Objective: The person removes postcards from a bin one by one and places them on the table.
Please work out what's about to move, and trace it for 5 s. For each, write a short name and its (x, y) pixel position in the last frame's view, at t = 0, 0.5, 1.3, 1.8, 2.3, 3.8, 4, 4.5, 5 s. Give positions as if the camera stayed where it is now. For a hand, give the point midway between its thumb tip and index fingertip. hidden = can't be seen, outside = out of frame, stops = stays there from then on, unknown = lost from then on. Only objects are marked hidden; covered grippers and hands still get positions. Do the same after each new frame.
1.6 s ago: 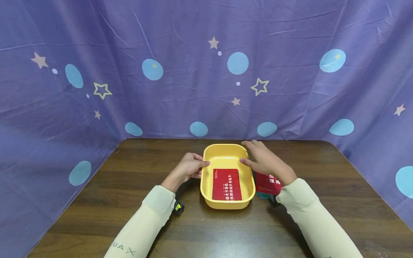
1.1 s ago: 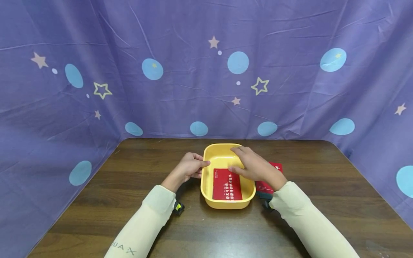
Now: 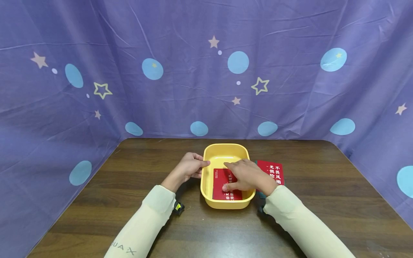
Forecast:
red postcard with long lines of white text: (226, 183) (227, 184) (227, 183) (227, 183) (227, 181) (231, 170) (237, 161) (250, 151) (265, 147)
right hand: (219, 176) (220, 181) (220, 180) (220, 180) (219, 176) (232, 150) (239, 142) (256, 131) (274, 128)

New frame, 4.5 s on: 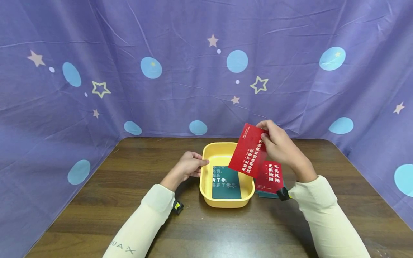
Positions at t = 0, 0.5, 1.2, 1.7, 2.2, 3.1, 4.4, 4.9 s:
red postcard with long lines of white text: (249, 150) (265, 146) (272, 160) (270, 171) (269, 175) (267, 177) (268, 171) (268, 171)
right hand: (255, 131) (273, 128) (274, 142) (265, 153) (260, 163) (258, 163) (221, 161) (218, 172)

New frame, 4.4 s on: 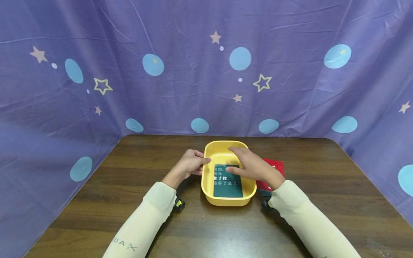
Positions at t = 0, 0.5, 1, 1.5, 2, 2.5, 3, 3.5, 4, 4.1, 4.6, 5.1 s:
teal postcard with gray and white text: (228, 181) (228, 181) (227, 181) (227, 180) (227, 179) (227, 177) (227, 176) (229, 172) (239, 161) (242, 158) (260, 148) (272, 147)
right hand: (223, 160) (219, 170) (220, 177) (221, 177) (221, 176) (221, 171) (222, 165) (227, 154) (239, 142) (244, 139) (264, 129) (277, 130)

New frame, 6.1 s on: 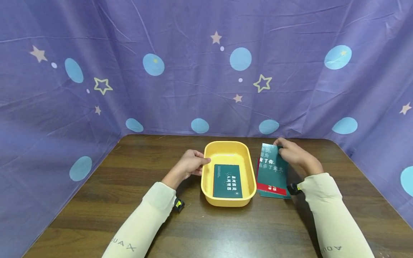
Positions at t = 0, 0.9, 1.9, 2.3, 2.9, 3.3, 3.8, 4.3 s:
teal postcard with gray and white text: (272, 166) (271, 174) (270, 176) (273, 171) stops
right hand: (273, 148) (263, 161) (261, 156) (253, 146) (237, 148) (227, 154) (220, 167) (221, 175)

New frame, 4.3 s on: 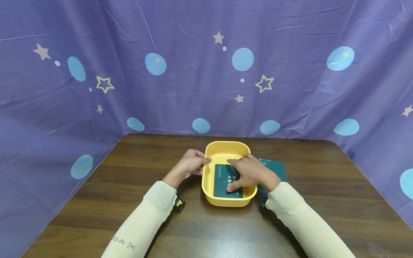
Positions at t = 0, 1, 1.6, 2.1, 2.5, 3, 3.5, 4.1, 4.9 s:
teal postcard with two lines of bold white text: (228, 181) (228, 180) (227, 178) (228, 177) (228, 175) (238, 157) (257, 145) (275, 143) (275, 162)
right hand: (222, 175) (222, 176) (222, 171) (224, 161) (227, 155) (245, 137) (268, 125) (286, 126) (281, 146)

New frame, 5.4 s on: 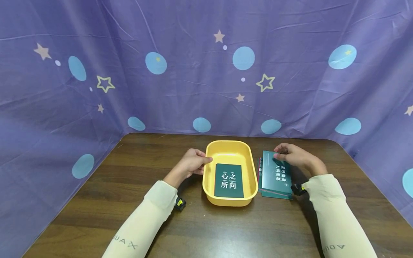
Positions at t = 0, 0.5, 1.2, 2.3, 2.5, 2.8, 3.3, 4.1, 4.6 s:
right hand: (270, 155) (265, 163) (265, 166) (240, 147) (234, 150) (225, 157) (222, 170) stops

